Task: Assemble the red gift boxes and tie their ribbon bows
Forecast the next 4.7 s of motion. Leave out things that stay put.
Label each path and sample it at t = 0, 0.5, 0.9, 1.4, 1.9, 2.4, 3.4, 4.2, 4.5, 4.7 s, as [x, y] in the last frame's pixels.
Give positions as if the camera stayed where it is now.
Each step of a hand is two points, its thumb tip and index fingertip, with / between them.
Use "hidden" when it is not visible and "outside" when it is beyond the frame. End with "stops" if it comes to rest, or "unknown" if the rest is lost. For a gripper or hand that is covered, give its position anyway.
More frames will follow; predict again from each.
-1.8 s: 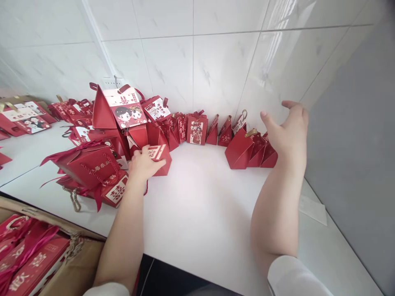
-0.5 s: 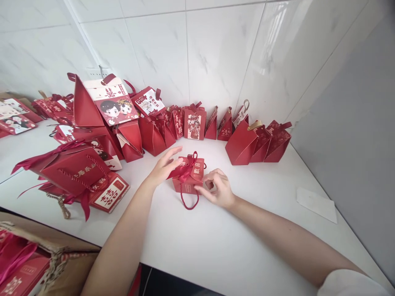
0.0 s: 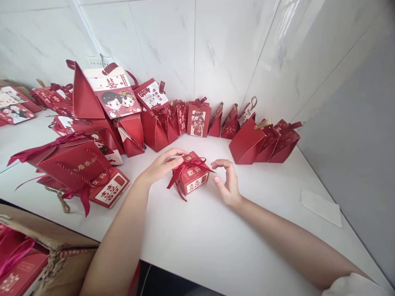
left hand: [185, 159]/[190, 156] [194, 164]/[188, 163] [196, 167]/[194, 166] [196, 168]/[192, 166] [195, 168]/[192, 167] [136, 137]/[127, 122] [197, 170]/[194, 170] [184, 158]/[185, 162] [184, 158]/[184, 164] [184, 160]/[183, 165]
right hand: [212, 177]/[214, 165] [203, 190]/[195, 193] [216, 165]/[214, 162] [209, 169]/[206, 176] [216, 167]/[205, 170] [208, 171]/[199, 165] [198, 142]/[203, 160] [172, 193]/[169, 185] [197, 194]/[182, 198] [216, 201]/[198, 205]

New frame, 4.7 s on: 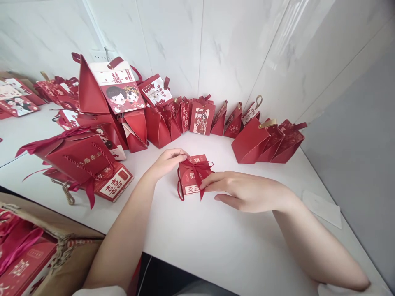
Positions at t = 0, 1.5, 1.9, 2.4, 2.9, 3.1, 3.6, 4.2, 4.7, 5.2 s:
red gift box with white double-happiness label and ribbon bow: [195, 175] [197, 174] [198, 176] [201, 188] [202, 192] [202, 191] [202, 193] [202, 192] [203, 181] [201, 173]
left hand: [188, 156]/[187, 161] [200, 167]/[196, 162] [200, 165]/[196, 166] [205, 183]/[202, 182] [206, 183]/[202, 182] [206, 184]/[202, 183] [205, 186]/[203, 185] [189, 183]/[190, 178] [194, 156]/[196, 161] [187, 163]/[195, 152]
right hand: [220, 197]/[202, 201] [211, 155]/[214, 166] [212, 151]/[207, 160] [207, 153]/[217, 171] [208, 160]/[217, 173] [214, 180]/[212, 185] [208, 159]/[213, 177] [222, 180]/[218, 184] [214, 158]/[204, 165] [212, 162]/[206, 148]

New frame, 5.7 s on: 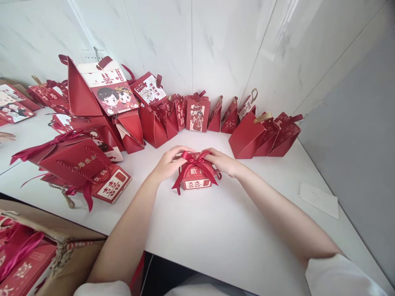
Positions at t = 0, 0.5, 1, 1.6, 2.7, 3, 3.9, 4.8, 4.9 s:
red gift box with white double-happiness label and ribbon bow: [197, 171] [193, 159] [196, 157] [197, 157] [195, 154] [196, 156] [196, 164] [192, 154] [190, 152]
left hand: [188, 157]/[194, 152] [179, 146]/[183, 159] [181, 144]/[185, 138] [183, 147]/[185, 138] [183, 146]/[187, 144] [183, 149]/[186, 146] [189, 179]/[191, 150] [177, 149]/[184, 150] [175, 147]/[184, 150]
right hand: [202, 155]/[200, 157] [203, 146]/[205, 140] unknown

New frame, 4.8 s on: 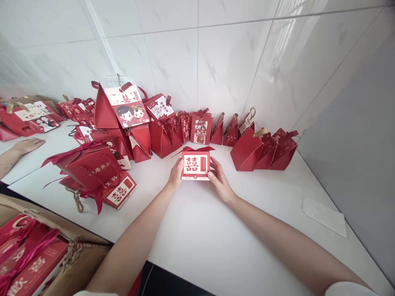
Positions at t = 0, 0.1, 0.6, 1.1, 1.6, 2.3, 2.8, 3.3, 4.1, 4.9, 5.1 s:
red gift box with white double-happiness label and ribbon bow: [196, 164] [193, 162] [205, 158] [201, 164] [199, 164] [203, 161] [193, 161] [193, 162] [199, 167] [191, 171] [184, 175]
left hand: [183, 159]/[189, 160] [180, 157]/[188, 160] [195, 163]/[193, 154] [187, 160]/[192, 156] [185, 161]/[193, 157] [191, 162]/[195, 157] [177, 156]/[191, 158] [176, 157]/[191, 160] unknown
right hand: [207, 173]/[210, 157] [205, 175]/[208, 157] [204, 174]/[225, 151] [212, 168]/[211, 153] [213, 171]/[214, 154] [207, 174]/[219, 153] [203, 182]/[207, 160] [205, 182]/[206, 162] [199, 184]/[213, 157] [200, 194]/[188, 195] [196, 206]/[187, 209]

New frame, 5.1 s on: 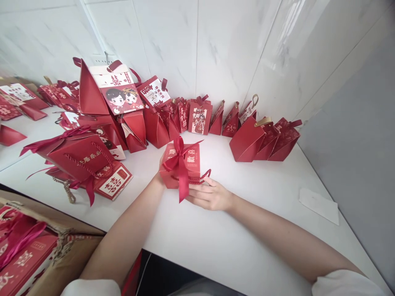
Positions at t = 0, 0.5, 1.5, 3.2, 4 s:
red gift box with white double-happiness label and ribbon bow: [181, 165] [184, 166] [182, 147] [190, 155] [177, 167]
right hand: [194, 197]/[184, 200] [194, 191]/[184, 190] [204, 171]/[211, 153] [204, 166]/[208, 148] [214, 155]/[209, 155]

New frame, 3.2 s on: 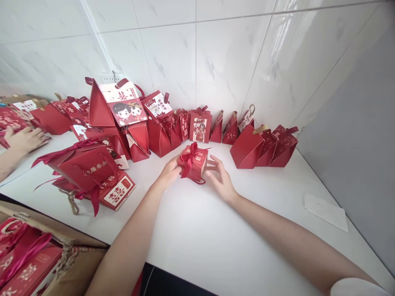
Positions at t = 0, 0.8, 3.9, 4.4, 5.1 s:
red gift box with white double-happiness label and ribbon bow: [193, 163] [181, 175] hidden outside hidden
red gift box with gold lettering, rope handles and ribbon bow: [86, 167] [86, 167] [86, 167] [86, 167] [93, 153]
right hand: [207, 173]/[211, 156] [216, 163]/[211, 162] [211, 177]/[211, 174] [210, 173]/[209, 172] [208, 168]/[207, 168]

